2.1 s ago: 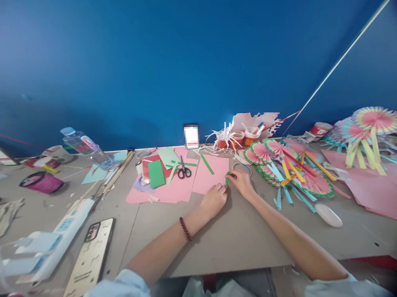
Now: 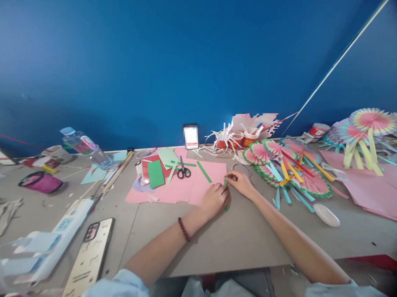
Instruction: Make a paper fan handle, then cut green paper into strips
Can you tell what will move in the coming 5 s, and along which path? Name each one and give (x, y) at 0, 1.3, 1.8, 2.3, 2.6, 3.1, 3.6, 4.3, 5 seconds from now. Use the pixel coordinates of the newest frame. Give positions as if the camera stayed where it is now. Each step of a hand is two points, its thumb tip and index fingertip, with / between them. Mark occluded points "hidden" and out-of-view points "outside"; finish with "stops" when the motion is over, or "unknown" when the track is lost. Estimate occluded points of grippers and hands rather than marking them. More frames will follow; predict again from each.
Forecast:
pink paper sheet: (207, 183) (208, 183) (207, 183) (208, 183) (207, 183) (208, 183) (209, 182) (212, 181) (219, 174)
left hand: (229, 198)/(228, 193) (226, 197)/(228, 190) (227, 196)/(228, 191) (228, 197)/(229, 192) (228, 197)/(227, 189) (231, 215)/(224, 212) (236, 214)/(230, 213) (226, 206)/(226, 199) (226, 200)/(231, 199)

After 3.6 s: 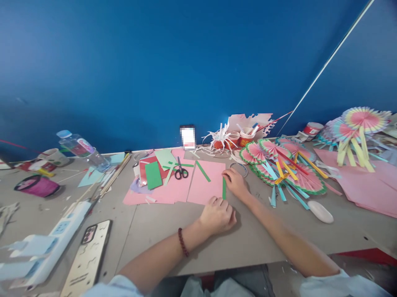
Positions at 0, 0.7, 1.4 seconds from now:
pink paper sheet: (207, 182) (209, 181) (216, 174)
left hand: (233, 213)/(227, 212) (224, 206)/(224, 199) (223, 199)/(228, 199)

